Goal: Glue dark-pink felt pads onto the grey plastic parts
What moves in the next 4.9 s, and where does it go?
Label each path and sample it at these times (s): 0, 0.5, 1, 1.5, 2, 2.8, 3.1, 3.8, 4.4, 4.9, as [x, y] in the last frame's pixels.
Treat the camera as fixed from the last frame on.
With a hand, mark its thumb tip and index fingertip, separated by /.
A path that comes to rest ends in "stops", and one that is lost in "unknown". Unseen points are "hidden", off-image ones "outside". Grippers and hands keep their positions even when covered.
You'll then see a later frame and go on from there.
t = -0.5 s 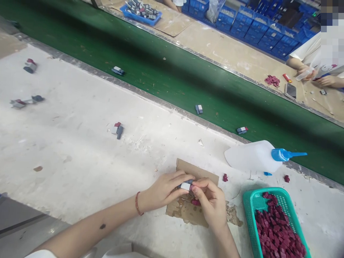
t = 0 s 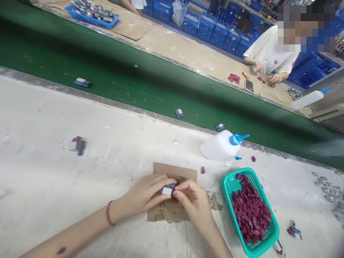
grey plastic part with white label: [168, 190] [162, 112] [173, 116] [173, 116] [173, 116] [173, 116] [173, 116] [173, 116] hidden hidden
grey plastic part with white label: [179, 113] [179, 113] [199, 121] [182, 143] [151, 170] [160, 182] [161, 187] [162, 187] [149, 108] [171, 110]
grey plastic part with white label: [82, 82] [82, 82] [82, 82] [82, 82] [82, 82] [82, 82] [82, 82] [82, 82] [82, 82] [186, 115]
dark-pink felt pad: [174, 192] [167, 111] [179, 118] [179, 118] [179, 118] [179, 118] [179, 118] hidden hidden hidden
dark-pink felt pad: hidden hidden hidden [208, 187] [170, 189] [178, 185] [173, 185] [171, 186] [157, 106] [176, 108]
left hand: [170, 191]/[176, 184] [158, 115]/[162, 107] [197, 122]/[200, 121] [184, 136]/[185, 140] [163, 167]/[166, 161] [170, 187]/[168, 181] [170, 189]/[167, 188] [168, 190]/[171, 189] [154, 110]/[153, 107] [180, 117]/[184, 113]
right hand: [177, 190]/[176, 192] [236, 194]/[232, 195] [238, 189]/[235, 186] [210, 182]/[207, 183] [173, 187]/[178, 197] [183, 180]/[187, 187] [178, 180]/[182, 188] [174, 182]/[177, 191] [238, 193]/[234, 190] [237, 193]/[232, 193]

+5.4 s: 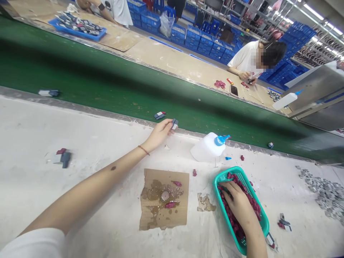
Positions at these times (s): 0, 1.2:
grey plastic part with white label: [174, 125] [128, 176]
left hand: [172, 123]/[177, 124] [156, 180]/[156, 166]
right hand: [223, 189]/[216, 186] [169, 193]/[163, 195]

